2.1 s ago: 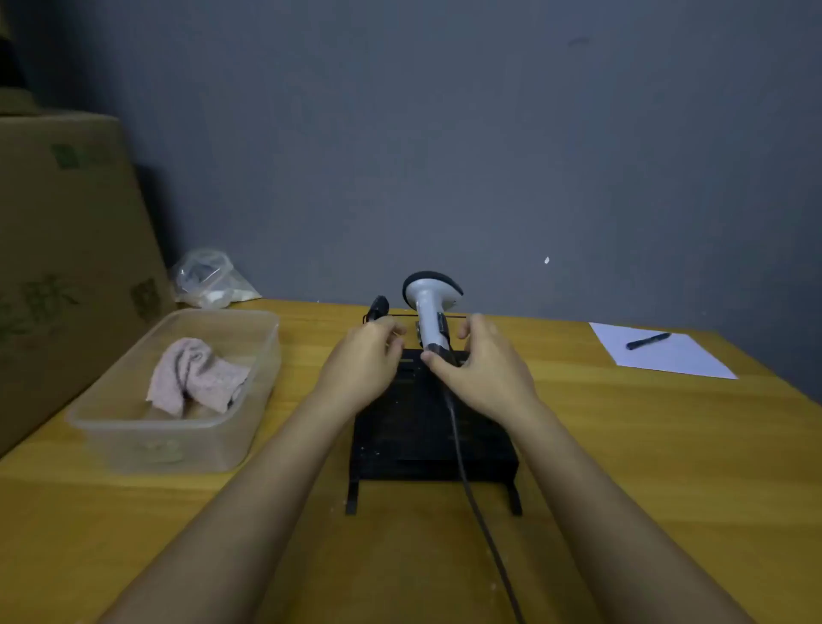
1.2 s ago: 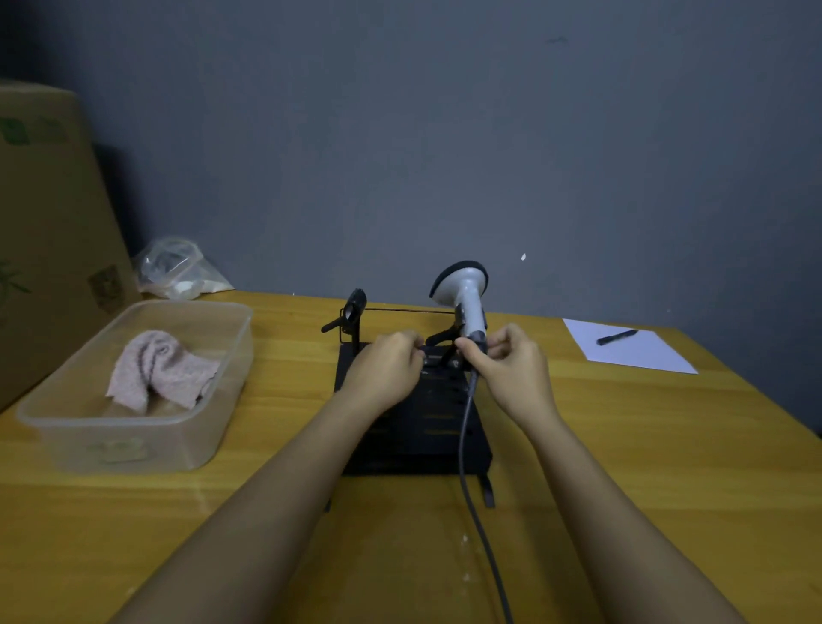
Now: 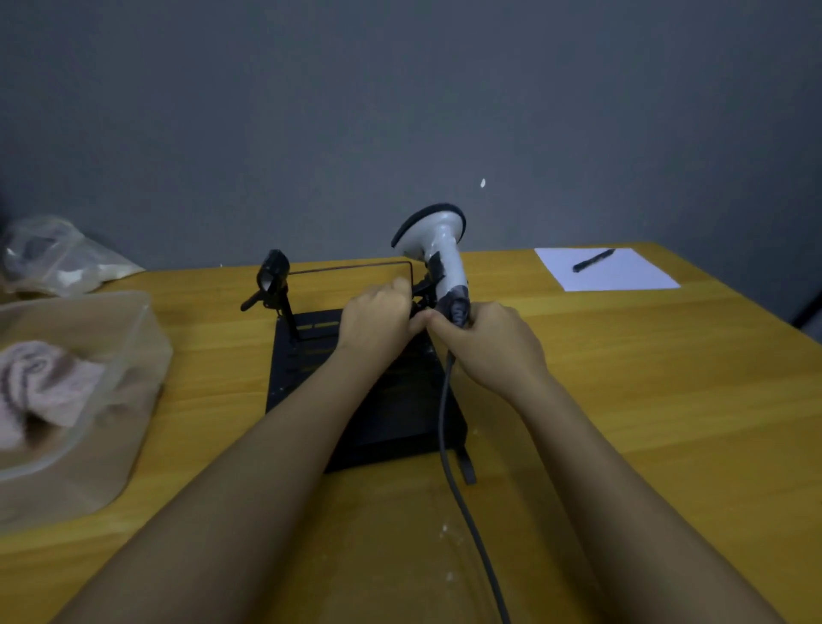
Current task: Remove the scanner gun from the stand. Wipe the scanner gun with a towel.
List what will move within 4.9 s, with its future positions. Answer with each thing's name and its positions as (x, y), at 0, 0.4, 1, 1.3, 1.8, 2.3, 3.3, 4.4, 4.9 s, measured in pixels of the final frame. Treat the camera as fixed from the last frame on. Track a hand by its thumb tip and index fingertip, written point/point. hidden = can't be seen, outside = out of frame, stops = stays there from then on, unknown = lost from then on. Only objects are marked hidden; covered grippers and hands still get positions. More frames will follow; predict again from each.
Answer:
grey barcode scanner gun: (443, 253) (447, 258) (469, 223) (467, 225) (418, 254) (290, 300) (178, 333) (29, 276) (46, 277)
pink towel: (39, 386) (39, 386) (39, 386) (39, 386) (39, 386) (39, 386) (39, 386) (94, 393) (95, 382)
left hand: (427, 305)/(398, 294) (432, 307)/(405, 305) (433, 306)/(405, 304) (428, 306)/(400, 279) (350, 305)/(339, 288) (210, 346)/(237, 304) (155, 414)/(178, 340) (41, 399)/(43, 374) (8, 377)/(22, 367)
right hand: (422, 311)/(464, 346) (440, 308)/(470, 346) (462, 286)/(484, 328) (463, 279)/(490, 323) (439, 341)/(465, 392) (350, 442)/(375, 522) (236, 469)/(289, 495) (98, 333)/(149, 353) (104, 335)/(147, 356)

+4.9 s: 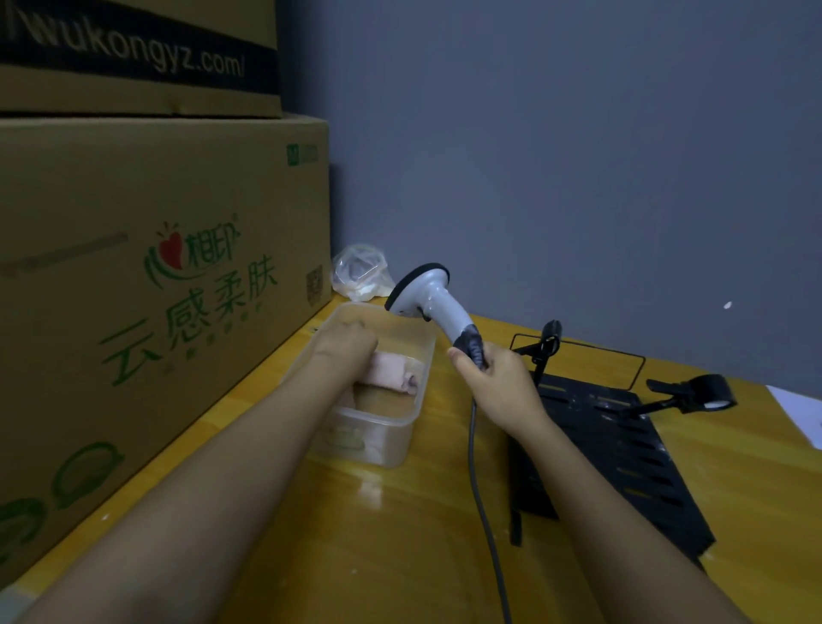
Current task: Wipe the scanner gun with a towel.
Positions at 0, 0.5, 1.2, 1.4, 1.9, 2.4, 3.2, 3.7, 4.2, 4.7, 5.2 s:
grey barcode scanner gun: (437, 304) (575, 309) (645, 454) (644, 461) (661, 498) (695, 538) (503, 469) (689, 570) (531, 409) (662, 392) (552, 436)
pink towel: (388, 372) (498, 261) (580, 506) (579, 533) (607, 531) (576, 543) (507, 467) (562, 572) (541, 423) outside outside
left hand: (359, 352)/(360, 347) (477, 231)/(452, 246) (586, 426)/(559, 446) (568, 415)/(552, 442) (616, 468)/(628, 413) (622, 533)/(621, 479) (584, 481)/(611, 469) (614, 555)/(604, 524) (613, 465)/(641, 423) (615, 576)/(593, 476) (594, 439)/(586, 466)
right hand: (449, 350)/(476, 375) (596, 367)/(649, 414) (686, 525)/(761, 579) (666, 520)/(741, 574) (657, 529)/(704, 581) (667, 561)/(719, 595) (654, 530)/(712, 615) (662, 592)/(724, 608) (686, 491)/(706, 552) (731, 484)/(734, 525) (699, 517)/(649, 574)

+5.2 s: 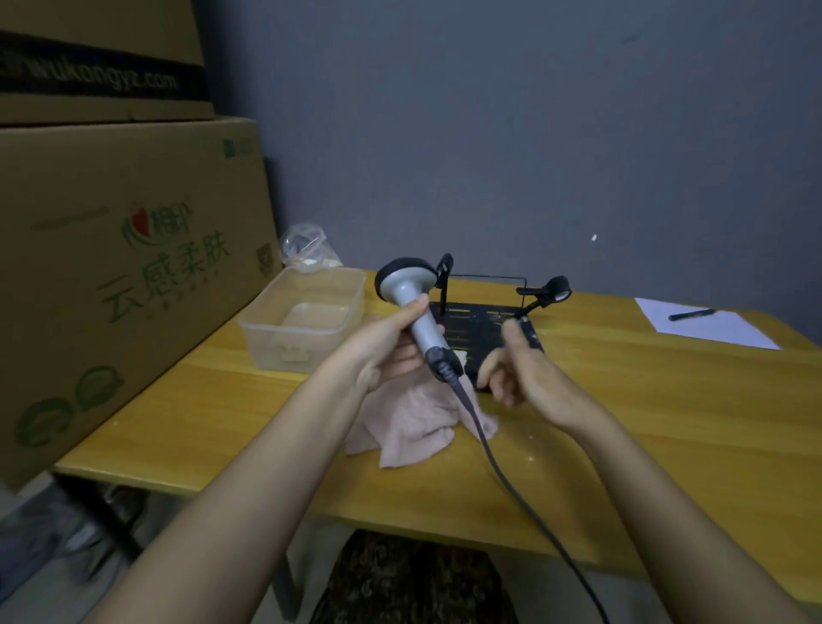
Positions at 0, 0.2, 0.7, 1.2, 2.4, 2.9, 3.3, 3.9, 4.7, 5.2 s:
grey barcode scanner gun: (414, 302) (387, 303) (395, 293) (420, 282) (417, 264) (387, 257) (405, 263) (424, 258) (421, 259) (418, 260)
pink towel: (414, 419) (397, 421) (471, 344) (480, 360) (496, 330) (512, 389) (456, 331) (466, 344) (520, 322) (460, 317)
left hand: (436, 298)/(439, 320) (403, 298)/(411, 319) (428, 285)/(431, 315) (448, 278)/(447, 301) (444, 257)/(444, 278) (415, 254)/(414, 272) (436, 261)/(437, 282) (448, 269)/(451, 286) (433, 262)/(444, 274) (436, 265)/(452, 275)
right hand: (492, 327)/(483, 379) (417, 412)/(421, 372) (484, 315)/(470, 308) (483, 321)/(471, 326) (515, 315)/(482, 324) (518, 347)/(502, 337) (469, 331)/(468, 304) (467, 319)/(452, 318) (528, 292)/(530, 285) (461, 331)/(451, 290)

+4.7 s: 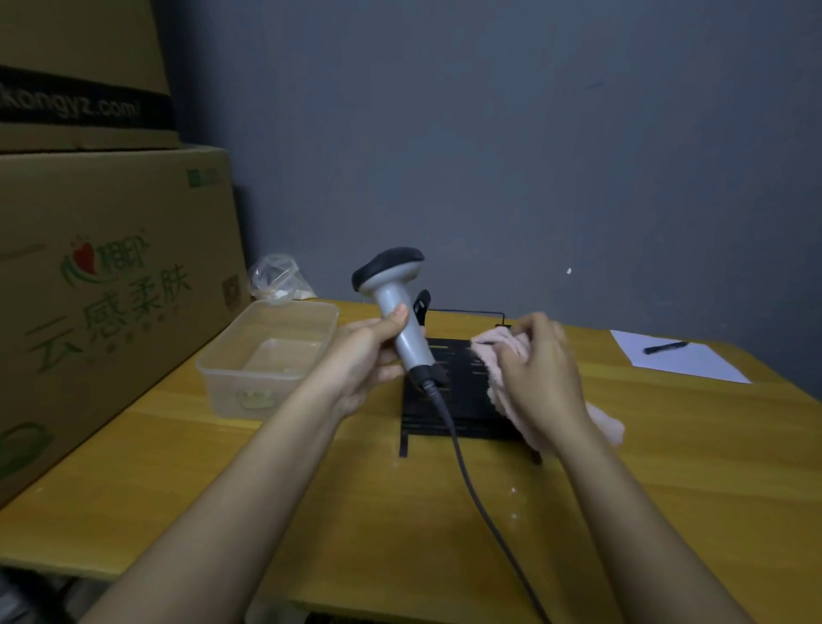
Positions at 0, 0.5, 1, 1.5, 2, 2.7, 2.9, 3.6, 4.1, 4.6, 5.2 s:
grey barcode scanner gun: (396, 302) (392, 303) (399, 302) (412, 305) (412, 307) (415, 305) (419, 311) (425, 308) (444, 305) (430, 294) (426, 294)
pink towel: (501, 373) (437, 374) (485, 398) (450, 420) (463, 416) (458, 406) (472, 403) (466, 388) (481, 430) (466, 371) (480, 375)
left hand: (409, 306)/(420, 318) (412, 308)/(429, 318) (407, 314)/(422, 322) (422, 311)/(439, 323) (421, 314)/(434, 326) (426, 312)/(437, 320) (429, 321)/(440, 329) (451, 306)/(450, 324) (458, 328)/(472, 330) (455, 323)/(458, 329) (453, 329)/(438, 333)
right hand: (508, 337)/(510, 328) (439, 381)/(428, 337) (474, 342)/(478, 332) (442, 357)/(427, 342) (457, 349)/(438, 359) (447, 359)/(443, 352) (469, 355)/(458, 356) (436, 386)/(457, 345) (458, 386)/(453, 376) (458, 371)/(465, 331) (463, 373)/(464, 340)

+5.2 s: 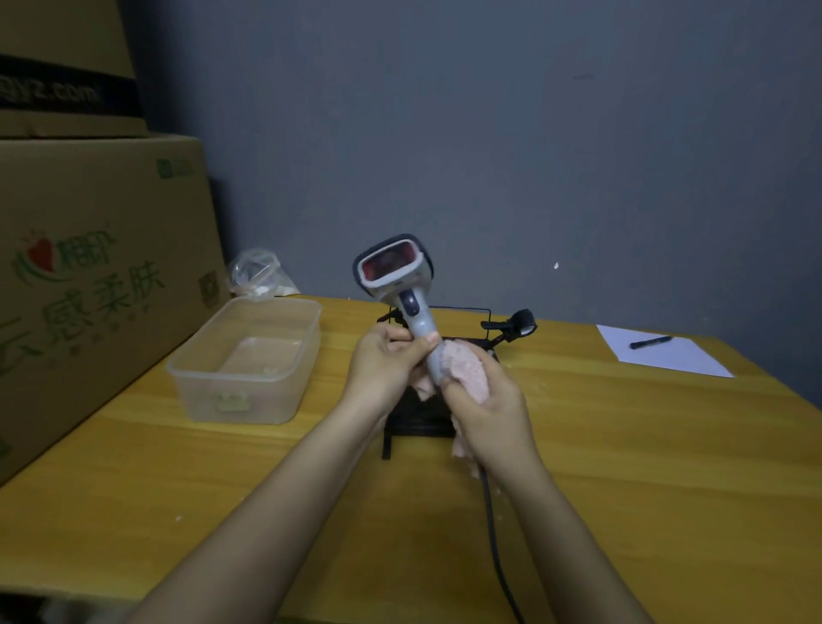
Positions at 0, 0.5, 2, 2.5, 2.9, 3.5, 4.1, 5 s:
grey barcode scanner gun: (407, 292) (408, 309) (411, 318) (421, 317) (410, 319) (406, 315) (388, 328) (414, 336)
pink towel: (462, 376) (478, 396) (480, 396) (451, 379) (471, 435) (434, 387) (490, 358) (453, 294)
left hand: (435, 329)/(419, 333) (418, 338)/(420, 328) (416, 344)/(414, 332) (426, 350)/(422, 330) (409, 343)/(404, 324) (424, 339)/(417, 333) (406, 355)/(407, 343) (430, 363)/(429, 337)
right hand: (445, 374)/(446, 340) (474, 377)/(476, 346) (470, 350)/(476, 355) (451, 333)/(461, 336) (447, 390)/(455, 394) (405, 404)/(429, 368) (490, 336)/(494, 313) (472, 304)/(470, 294)

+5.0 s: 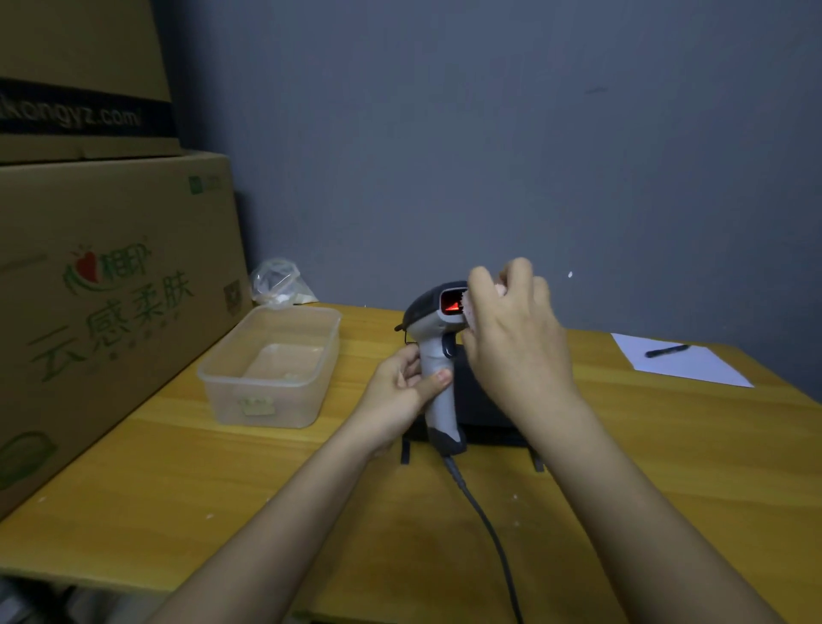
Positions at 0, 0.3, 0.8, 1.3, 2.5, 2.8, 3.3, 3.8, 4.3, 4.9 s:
grey barcode scanner gun: (434, 345) (432, 349) (419, 339) (419, 337) (416, 340) (411, 335) (416, 334) (416, 332) (408, 337) (409, 337)
pink towel: (473, 305) (475, 321) (497, 321) (455, 304) (457, 299) (462, 304) (477, 299) (479, 293) (475, 287) (491, 309)
left hand: (450, 371)/(448, 346) (451, 367)/(449, 342) (434, 360)/(431, 336) (437, 359)/(437, 342) (432, 357)/(425, 339) (428, 354)/(421, 334) (433, 353)/(425, 332) (434, 352)/(424, 332) (424, 354)/(415, 333) (429, 359)/(421, 337)
right hand: (491, 315)/(490, 305) (481, 328)/(461, 290) (506, 317)/(499, 313) (463, 312)/(449, 292) (478, 307)/(469, 307) (475, 310)/(472, 299) (472, 301)/(481, 291) (467, 301)/(478, 292) (479, 304)/(463, 286) (478, 311)/(472, 294)

